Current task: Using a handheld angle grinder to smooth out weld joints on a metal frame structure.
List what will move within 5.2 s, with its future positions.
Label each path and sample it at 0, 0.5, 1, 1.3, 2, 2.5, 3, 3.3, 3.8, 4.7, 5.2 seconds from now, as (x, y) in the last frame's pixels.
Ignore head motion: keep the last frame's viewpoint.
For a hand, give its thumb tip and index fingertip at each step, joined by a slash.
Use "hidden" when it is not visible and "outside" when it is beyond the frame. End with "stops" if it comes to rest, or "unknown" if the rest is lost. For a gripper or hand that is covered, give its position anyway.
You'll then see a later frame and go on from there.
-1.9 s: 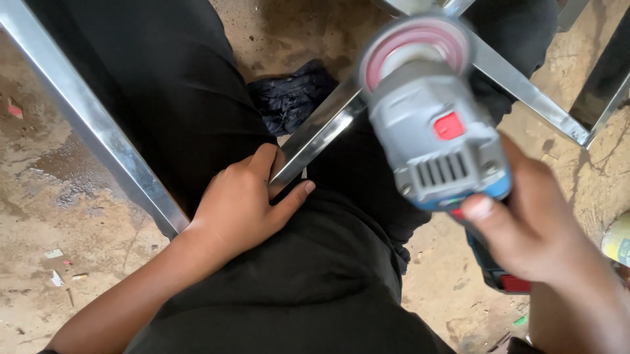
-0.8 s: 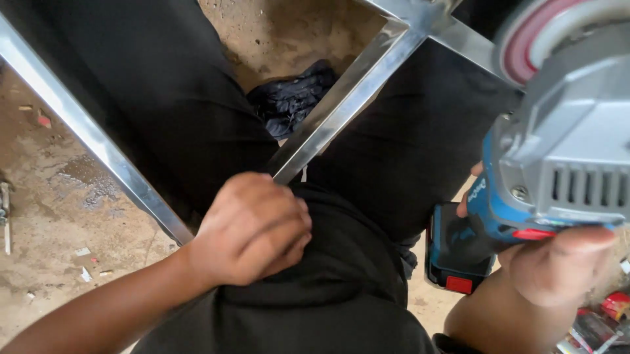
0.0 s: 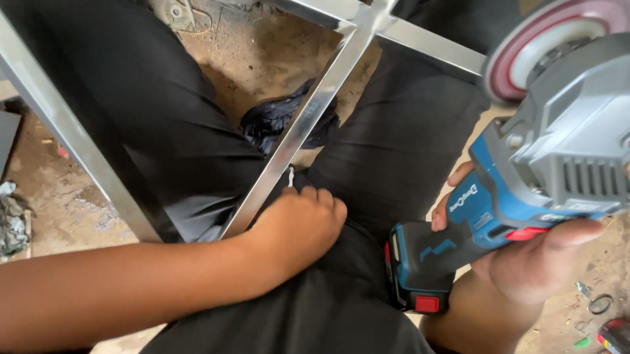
blue and grey cordless angle grinder: (532, 172) (517, 161) (454, 178) (449, 162) (453, 141) (460, 125) (440, 131) (469, 112) (472, 107) (436, 131) (443, 136)
shiny steel square-tube frame: (320, 98) (325, 94) (318, 100) (323, 94) (329, 109) (339, 111) (338, 111) (340, 108) (340, 106) (332, 110) (332, 106)
left hand: (322, 217)/(323, 216) (353, 209)/(352, 213) (364, 215)/(364, 187) (375, 234)/(385, 200) (361, 211)/(415, 202) (364, 222)/(349, 208) (362, 221)/(344, 210) stops
right hand: (594, 228)/(467, 159) (500, 232)/(481, 162) (487, 252)/(433, 190) (475, 236)/(411, 169) (501, 181)/(467, 163) (501, 160)/(485, 170) (487, 162)/(462, 158) (512, 144)/(476, 140) (516, 135)/(477, 145) (487, 157)/(458, 155) (488, 165)/(463, 157)

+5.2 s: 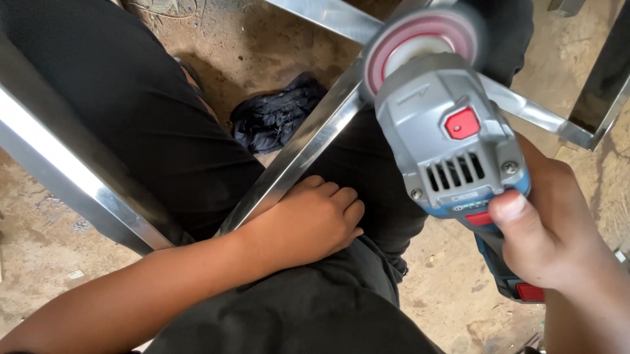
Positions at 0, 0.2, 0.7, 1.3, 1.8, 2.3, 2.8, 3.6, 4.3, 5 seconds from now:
blue and grey cordless angle grinder: (453, 154) (475, 141) (410, 183) (418, 175) (394, 186) (405, 177) (432, 157) (456, 138) (450, 143) (440, 158)
shiny steel square-tube frame: (333, 110) (335, 107) (320, 129) (328, 123) (314, 140) (322, 128) (337, 113) stops
right hand: (503, 192)/(470, 174) (523, 182)/(491, 168) (464, 225)/(436, 175) (467, 218)/(437, 177) (446, 226)/(417, 173) (453, 226)/(425, 170) (474, 210)/(445, 176) (502, 190)/(452, 158) (495, 193)/(457, 166) (483, 206)/(453, 182)

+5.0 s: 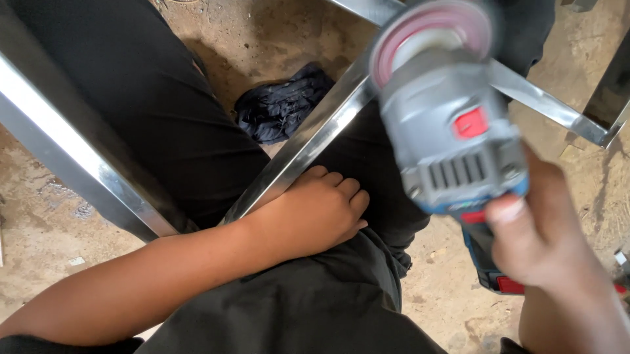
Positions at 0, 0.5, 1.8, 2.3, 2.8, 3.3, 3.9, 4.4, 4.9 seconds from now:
blue and grey cordless angle grinder: (455, 150) (514, 125) (512, 123) (499, 129) (471, 143) (443, 159) (479, 140) (473, 147) (449, 163)
shiny steel square-tube frame: (345, 100) (347, 95) (351, 92) stops
right hand: (500, 200)/(465, 176) (561, 165)/(503, 157) (573, 157)/(497, 165) (553, 172)/(493, 168) (523, 187)/(487, 166) (490, 209)/(462, 165) (526, 190)/(493, 155) (518, 194)/(494, 188) (497, 211)/(463, 176)

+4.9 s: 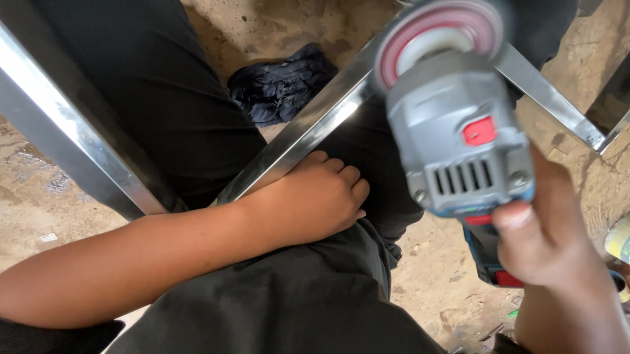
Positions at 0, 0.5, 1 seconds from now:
blue and grey cordless angle grinder: (461, 155) (522, 132) (563, 132)
shiny steel square-tube frame: (360, 79) (365, 75) (372, 74)
right hand: (510, 207)/(471, 170) (567, 178)/(511, 157) outside/(523, 158)

